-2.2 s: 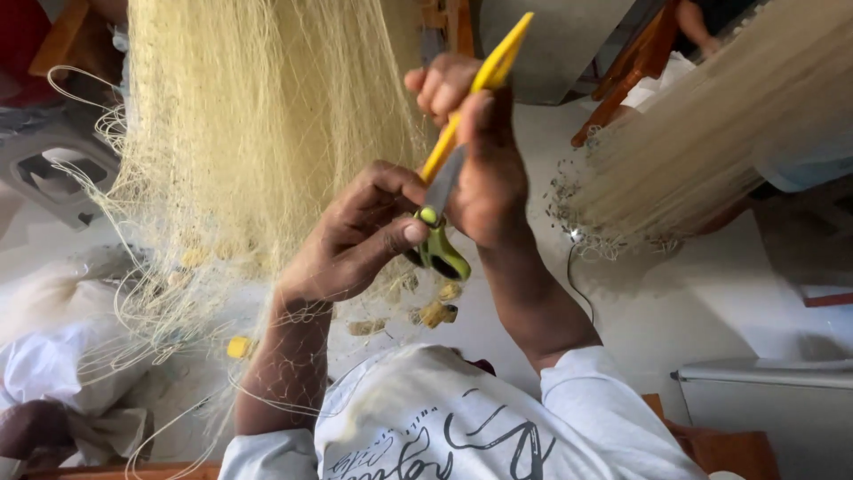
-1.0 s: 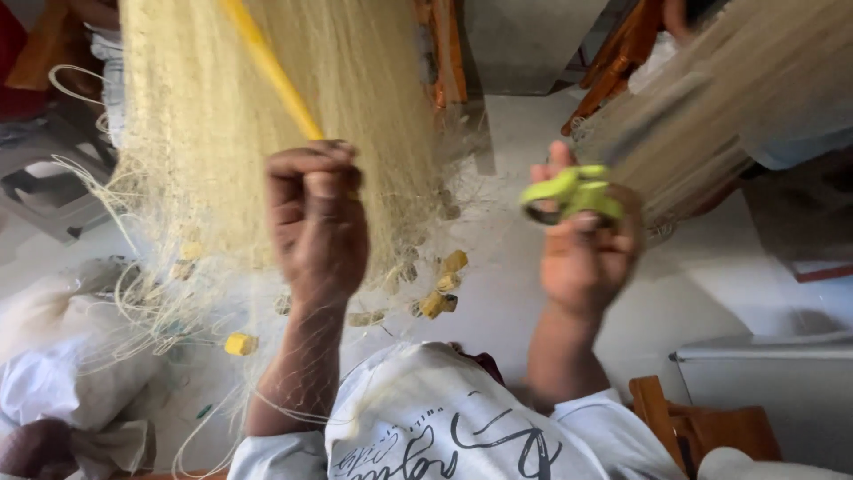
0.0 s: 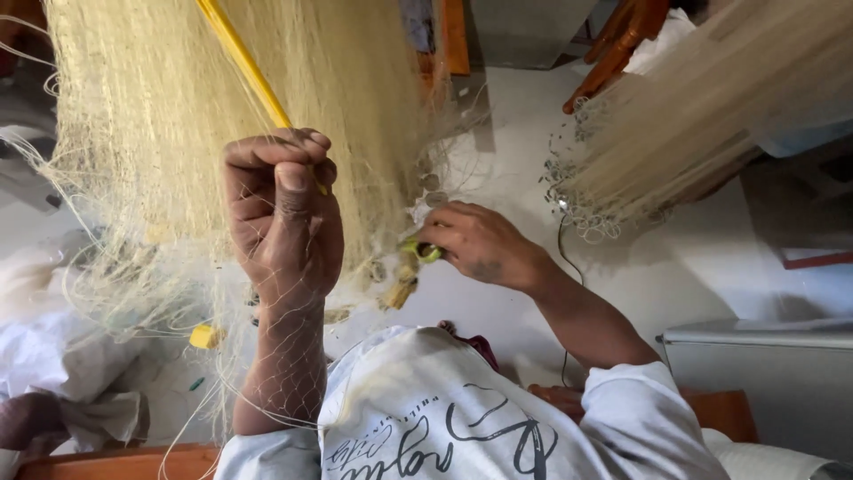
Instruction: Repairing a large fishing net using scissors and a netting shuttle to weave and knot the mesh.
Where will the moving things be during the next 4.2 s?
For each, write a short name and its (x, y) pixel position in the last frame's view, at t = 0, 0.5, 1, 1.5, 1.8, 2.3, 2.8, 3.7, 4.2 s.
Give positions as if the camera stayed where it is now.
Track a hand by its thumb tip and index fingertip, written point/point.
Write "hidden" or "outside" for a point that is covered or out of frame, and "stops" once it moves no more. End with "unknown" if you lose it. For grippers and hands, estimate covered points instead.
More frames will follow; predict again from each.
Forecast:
green-handled scissors: (413, 253) (396, 237) (407, 231) (399, 213) stops
yellow netting shuttle: (260, 83) (253, 75) (246, 48) (362, 42) (442, 44) (752, 99) (449, 93) (547, 67) (575, 134)
pale yellow fishing net with floats: (240, 127) (234, 115) (232, 107) (236, 116) (255, 104) (266, 107) (248, 96) (269, 94) (285, 103)
left hand: (290, 170)/(291, 162) (286, 170)/(289, 163) (299, 166)/(303, 160) (399, 192)/(404, 188) (373, 184)/(382, 176) (333, 198)/(352, 184) (336, 235)/(404, 106) (325, 193)/(358, 190) (314, 215)/(355, 204)
right hand: (447, 247)/(417, 237) (418, 240)/(400, 230) (445, 257)/(429, 231) (363, 90)/(366, 91) (435, 56)/(432, 80) (757, 125)/(741, 80) (480, 123)/(439, 54) (486, 107)/(505, 58) (581, 165)/(548, 133)

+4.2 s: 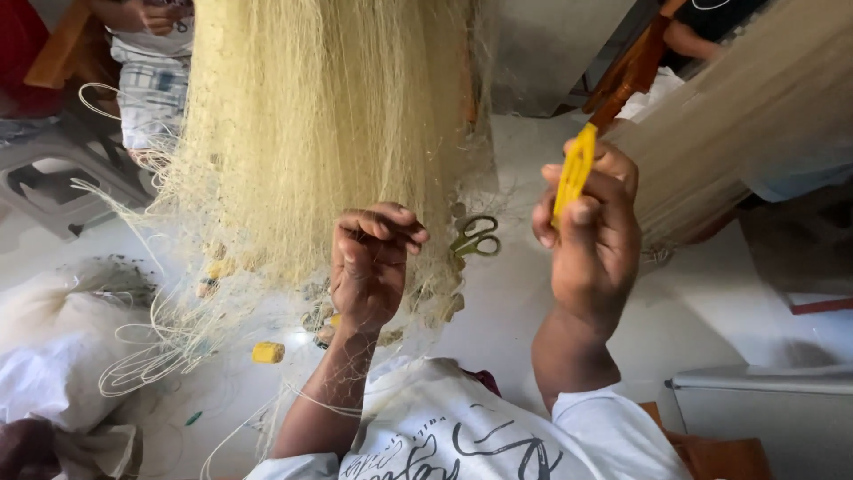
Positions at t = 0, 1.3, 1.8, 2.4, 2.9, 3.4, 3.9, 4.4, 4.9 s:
yellow netting shuttle: (574, 180) (467, 192) (389, 236) (391, 410) (444, 251) (422, 333) (416, 309) (542, 295) (467, 266)
pale yellow fishing net with floats: (320, 147) (293, 153) (296, 152) (288, 146) (298, 150) (282, 156) (273, 165) (278, 159) (289, 156)
left hand: (338, 246)/(375, 236) (365, 251)/(362, 249) (389, 234)/(368, 230) (377, 238)/(345, 227) (378, 218)/(343, 230) (382, 239)/(338, 230) (368, 239)/(328, 234) (338, 237)/(303, 230) (356, 237)/(349, 214)
right hand: (580, 206)/(551, 178) (466, 190)/(439, 183) (396, 241)/(385, 218) (390, 410)/(379, 407) (521, 223)/(506, 232) (547, 284)/(560, 266) (414, 334)/(415, 324) (507, 306)/(511, 279) (463, 266)/(449, 237)

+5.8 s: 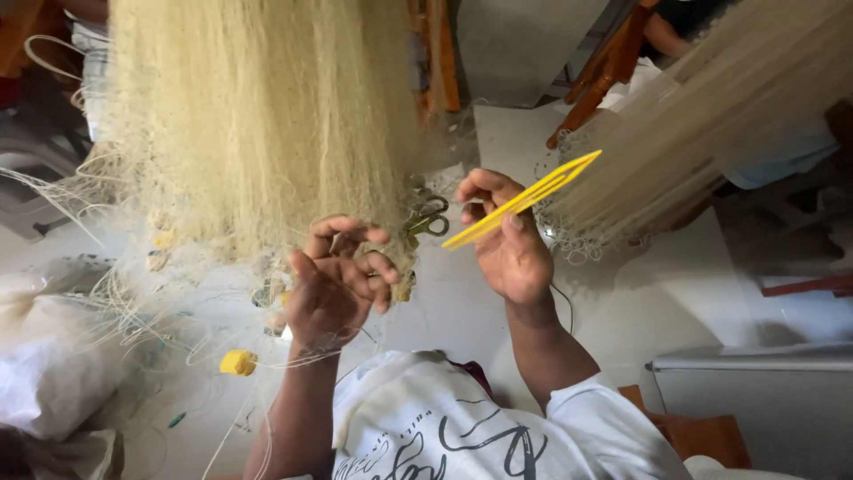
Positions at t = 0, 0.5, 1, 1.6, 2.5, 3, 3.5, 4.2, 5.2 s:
yellow netting shuttle: (522, 200) (604, 223) (456, 308) (448, 287) (441, 294) (439, 300) (437, 286) (401, 180) (544, 305)
pale yellow fishing net with floats: (267, 133) (266, 136) (270, 135) (272, 136) (265, 125) (271, 146) (271, 145) (262, 143) (279, 145)
left hand: (288, 258)/(348, 222) (298, 227)/(332, 156) (221, 202)/(255, 186) (286, 190)/(270, 162) (233, 209)/(258, 211) (347, 243)/(302, 218) (364, 208)/(316, 215) (352, 210)/(308, 204) (360, 204)/(335, 219)
right hand: (511, 217)/(473, 175) (580, 242)/(555, 196) (445, 320)/(392, 296) (438, 298)/(385, 279) (427, 304)/(376, 289) (428, 314)/(388, 287) (439, 296)/(414, 273) (397, 193)/(377, 196) (545, 327)/(556, 308)

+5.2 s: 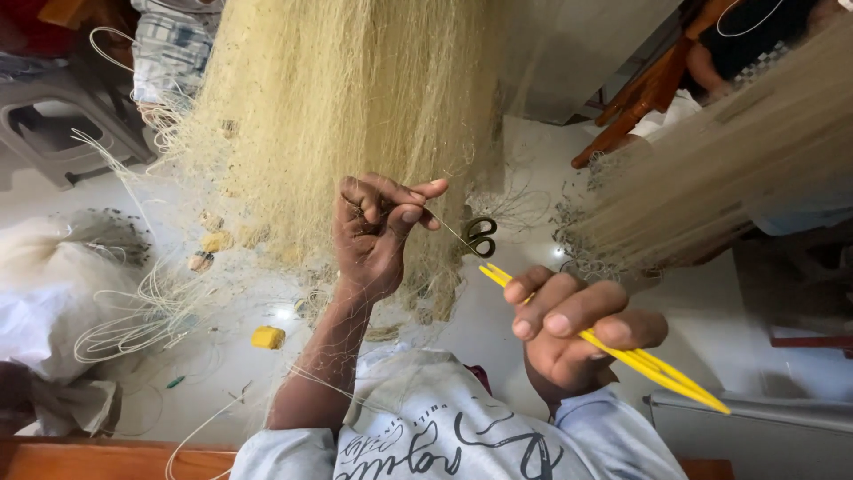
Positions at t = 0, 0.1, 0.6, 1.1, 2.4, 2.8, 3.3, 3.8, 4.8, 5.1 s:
yellow netting shuttle: (597, 339) (603, 342) (685, 317) (646, 292) (499, 305) (474, 154) (396, 192) (432, 173) (561, 323) (579, 293)
left hand: (409, 204)/(382, 214) (412, 203)/(387, 216) (406, 205)/(376, 218) (394, 209)/(368, 223) (380, 207)/(373, 222) (351, 184)/(348, 206) (373, 198)/(364, 207) (371, 197)/(363, 206) (357, 208)/(385, 215) (343, 214)/(371, 202)
right hand: (593, 361)/(612, 345) (601, 362)/(623, 347) (683, 344)/(711, 315) (630, 304)/(647, 284) (506, 314)/(500, 304) (450, 166)/(432, 157) (417, 201)/(411, 175) (439, 164)/(467, 131) (535, 342)/(528, 320) (552, 288)/(542, 267)

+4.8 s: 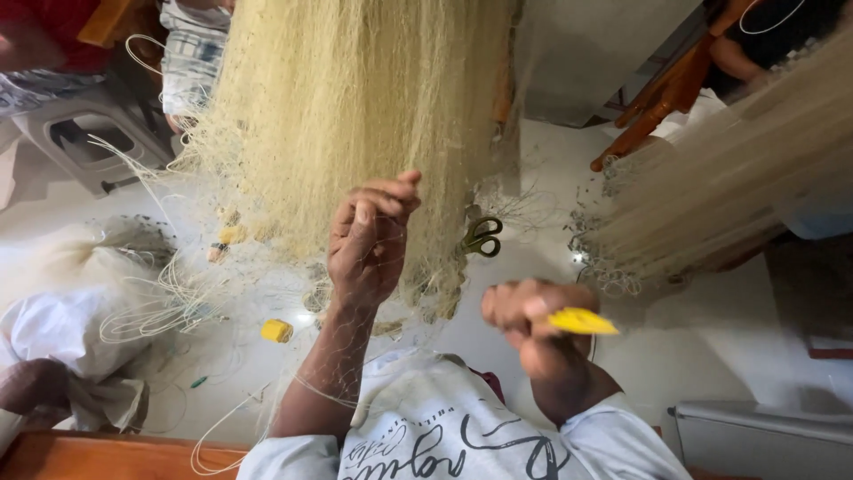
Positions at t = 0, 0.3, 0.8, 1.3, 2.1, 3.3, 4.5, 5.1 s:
yellow netting shuttle: (566, 320) (583, 290) (515, 149) (447, 256) (484, 335) (448, 321) (410, 236) (483, 108)
pale yellow fishing net with floats: (346, 133) (345, 139) (335, 141) (343, 140) (340, 146) (332, 146) (337, 143) (337, 153)
left hand: (367, 210)/(394, 216) (355, 216)/(382, 204) (356, 234)/(385, 235) (369, 232)/(396, 236) (405, 242)/(356, 241) (425, 258)/(372, 244) (376, 223)/(375, 244) (380, 235)/(379, 252)
right hand: (540, 339)/(533, 317) (556, 285)/(546, 265) (471, 170)/(465, 160) (435, 279)/(421, 267) (461, 357)/(434, 357) (455, 326)/(428, 313) (418, 243)/(404, 217) (523, 67)/(519, 55)

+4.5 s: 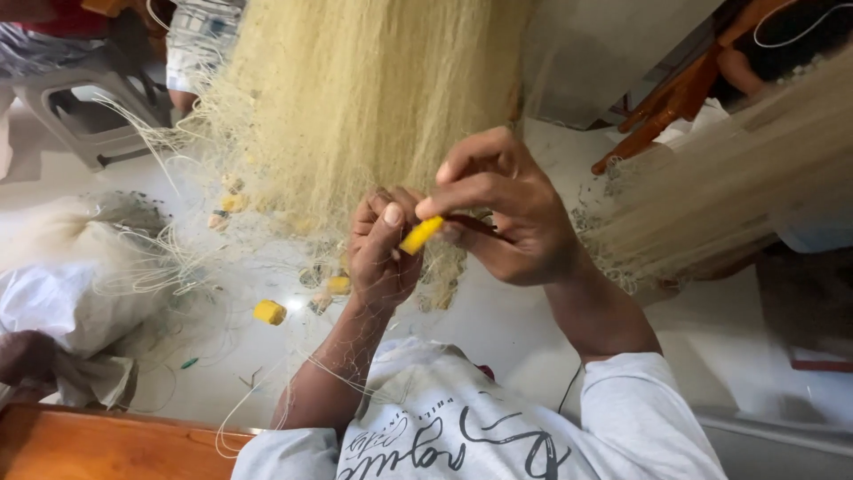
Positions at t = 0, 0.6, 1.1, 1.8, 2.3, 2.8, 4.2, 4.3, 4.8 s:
yellow netting shuttle: (433, 224) (527, 94) (543, 88) (607, 128) (589, 229) (530, 339) (543, 226) (489, 241) (596, 310)
left hand: (394, 211)/(391, 231) (399, 222)/(396, 239) (402, 226)/(400, 241) (428, 231)/(403, 227) (388, 219)/(394, 225) (417, 228)/(370, 230) (391, 224)/(395, 224) (406, 225)/(394, 222) (398, 230)/(384, 227)
right hand: (440, 231)/(428, 204) (576, 54)/(568, 43) (572, 50)/(578, 64) (590, 143)/(610, 121) (587, 238)/(589, 220) (505, 377)/(482, 329) (528, 245)/(527, 217) (466, 268)/(466, 253) (543, 323)/(515, 299)

